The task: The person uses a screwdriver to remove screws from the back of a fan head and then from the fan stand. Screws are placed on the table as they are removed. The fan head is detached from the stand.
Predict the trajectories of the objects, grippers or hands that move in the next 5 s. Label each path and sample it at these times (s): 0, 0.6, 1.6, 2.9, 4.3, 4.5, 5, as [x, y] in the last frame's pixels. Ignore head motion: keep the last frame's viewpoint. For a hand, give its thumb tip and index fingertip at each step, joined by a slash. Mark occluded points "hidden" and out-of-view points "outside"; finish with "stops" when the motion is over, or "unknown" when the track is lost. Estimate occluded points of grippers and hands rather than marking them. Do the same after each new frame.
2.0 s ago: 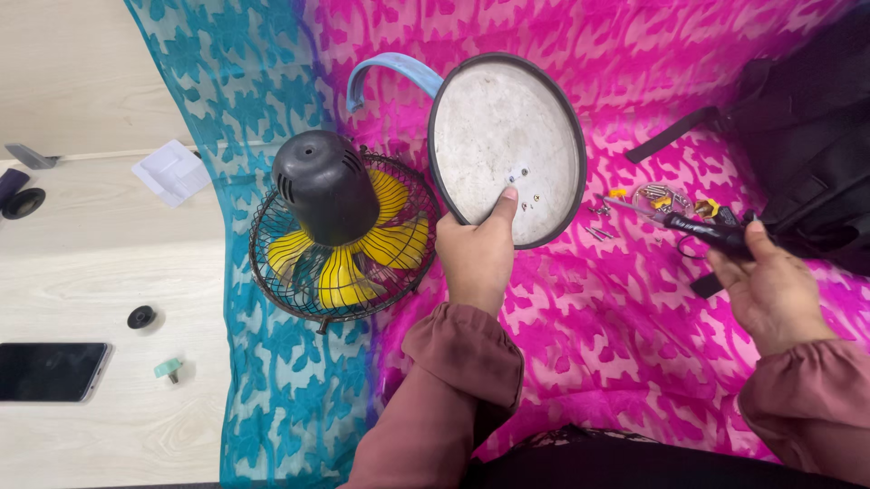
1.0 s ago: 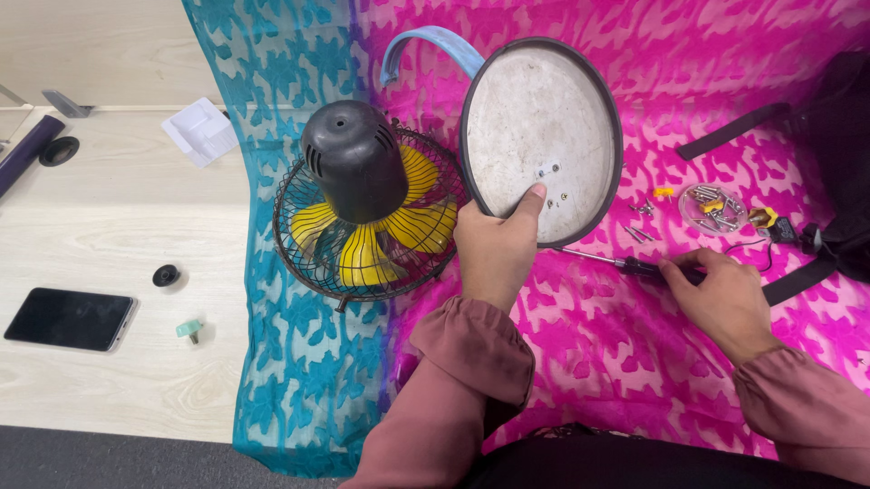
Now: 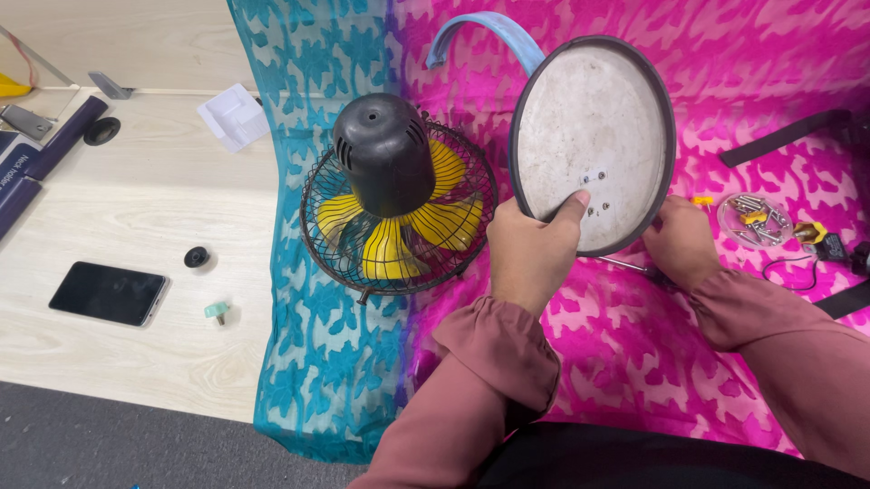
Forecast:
black-handled screwdriver: [652, 273] [652, 273] [652, 273] [652, 273] [652, 273] [652, 273] [716, 289]
small metal screw: hidden hidden [594, 185] [590, 188] [583, 168] stops
right hand: [640, 221]/[644, 210] [655, 209]/[664, 204] [616, 192]/[614, 178] [606, 192]/[601, 185] [651, 348]/[656, 323] [635, 318]/[647, 264] [705, 306]/[714, 271]

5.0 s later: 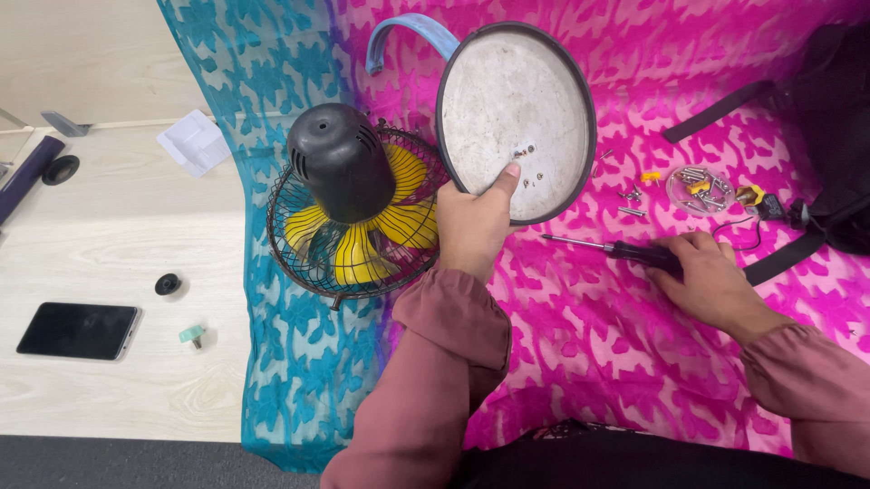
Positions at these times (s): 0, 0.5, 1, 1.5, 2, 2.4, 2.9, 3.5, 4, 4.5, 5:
black-handled screwdriver: [631, 251] [743, 168] [796, 94] [743, 100] [732, 103] [738, 100] [737, 101] [741, 103] [721, 110] [725, 86] [730, 90]
right hand: [652, 275]/[657, 242] [759, 150]/[760, 150] outside/[847, 54] [765, 117]/outside [758, 115]/[865, 33] [753, 118]/[864, 38] [754, 115]/[863, 40] [759, 120]/[867, 44] [721, 125]/[839, 44] [781, 97]/outside [798, 82]/outside

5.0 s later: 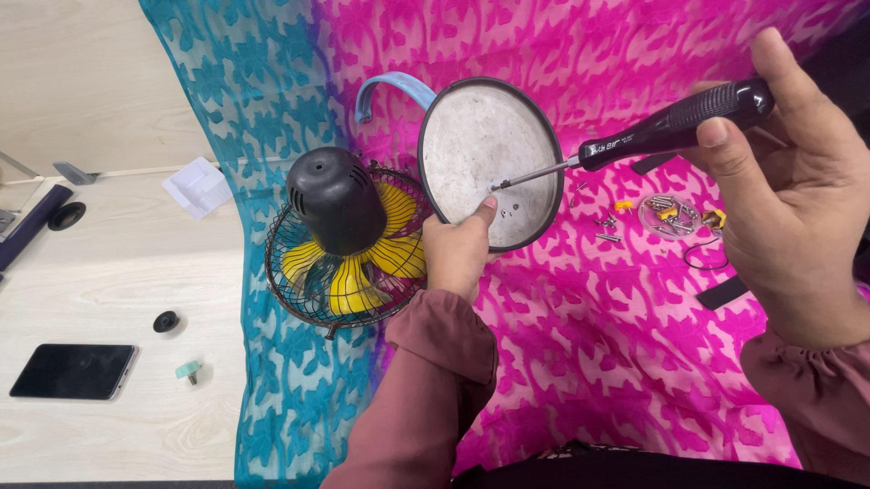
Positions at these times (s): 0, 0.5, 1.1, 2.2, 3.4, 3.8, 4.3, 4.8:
black-handled screwdriver: [644, 137] [645, 139] [640, 136] [640, 143] [624, 134] [629, 127] [627, 126] [620, 127]
right hand: [715, 128]/[755, 56] [740, 128]/[770, 55] [737, 117]/[747, 58] [728, 124]/[748, 71] [749, 111]/[737, 41] [753, 92]/[756, 19] [739, 99]/[748, 31] [719, 109]/[733, 31]

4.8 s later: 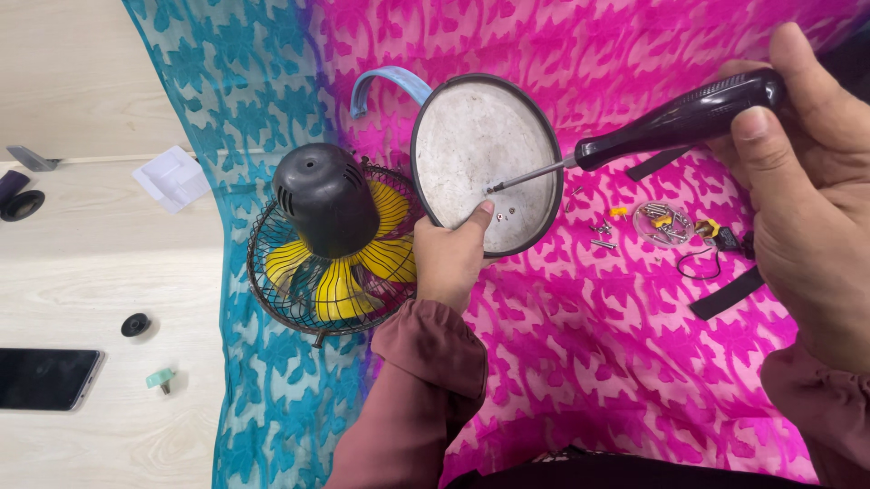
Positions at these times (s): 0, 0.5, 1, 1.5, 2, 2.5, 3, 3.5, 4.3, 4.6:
fan stand with round base and blue arm: [485, 164] [491, 164] [490, 164] [488, 165] [491, 165] [493, 165] [498, 168] stops
black-handled screwdriver: [642, 134] [649, 135] [650, 140] [640, 138] [648, 139] [654, 143] [656, 139] [658, 147] [652, 163] [651, 161]
small metal screw: [493, 189] [501, 190] [500, 190] [499, 189] [502, 191] [503, 191] [507, 195] stops
left hand: [488, 203]/[479, 196] [493, 206]/[483, 201] [493, 206]/[480, 201] [493, 206]/[480, 198] [495, 206]/[481, 201] [496, 203]/[483, 200] [500, 210]/[492, 205] stops
right hand: [752, 120]/[771, 37] [741, 127]/[783, 39] [760, 131]/[777, 67] [712, 125]/[750, 51] [751, 109]/[759, 50] [748, 127]/[770, 72] [740, 111]/[775, 28] [746, 129]/[771, 50] [766, 158]/[764, 76] [742, 164]/[751, 88]

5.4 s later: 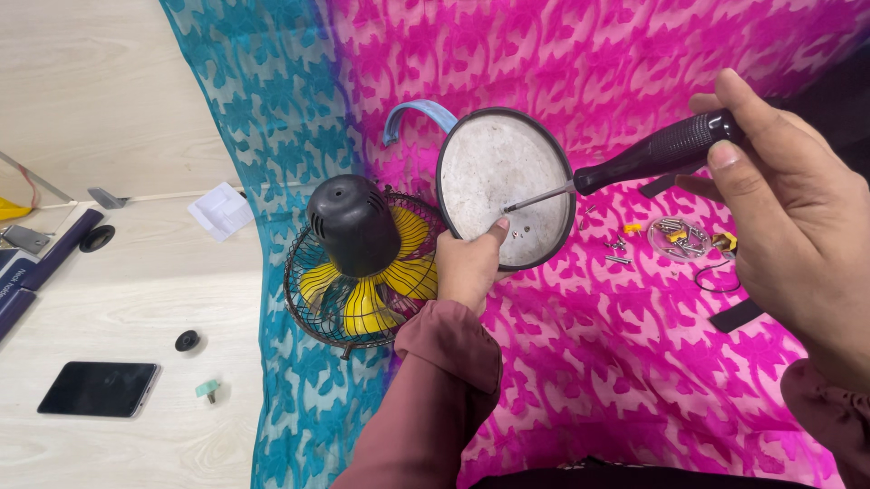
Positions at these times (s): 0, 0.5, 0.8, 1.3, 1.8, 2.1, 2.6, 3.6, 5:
black-handled screwdriver: [628, 164] [624, 166] [614, 174] [609, 170] [612, 167] [610, 162] [608, 162] [602, 159] [611, 157]
right hand: [726, 151]/[717, 82] [718, 156]/[719, 85] [677, 176]/[701, 99] [669, 166]/[698, 80] [687, 161]/[686, 98] [693, 153]/[695, 81] [699, 143]/[693, 76] [677, 139]/[688, 58] [691, 146]/[696, 78]

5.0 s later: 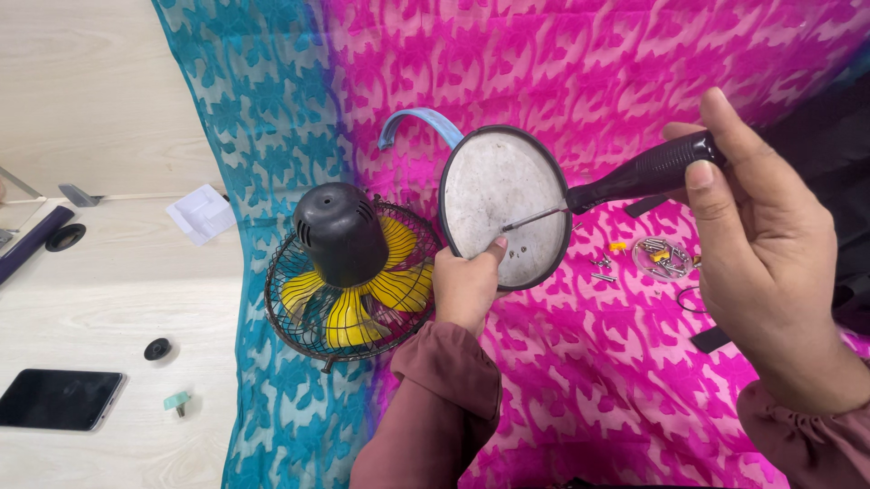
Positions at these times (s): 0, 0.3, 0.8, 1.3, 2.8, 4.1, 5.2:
right hand: [701, 179]/[708, 111] [700, 185]/[719, 111] [698, 186]/[717, 111] [693, 188]/[704, 110] [667, 190]/[677, 115] [693, 190]/[703, 115] [681, 188]/[693, 110]

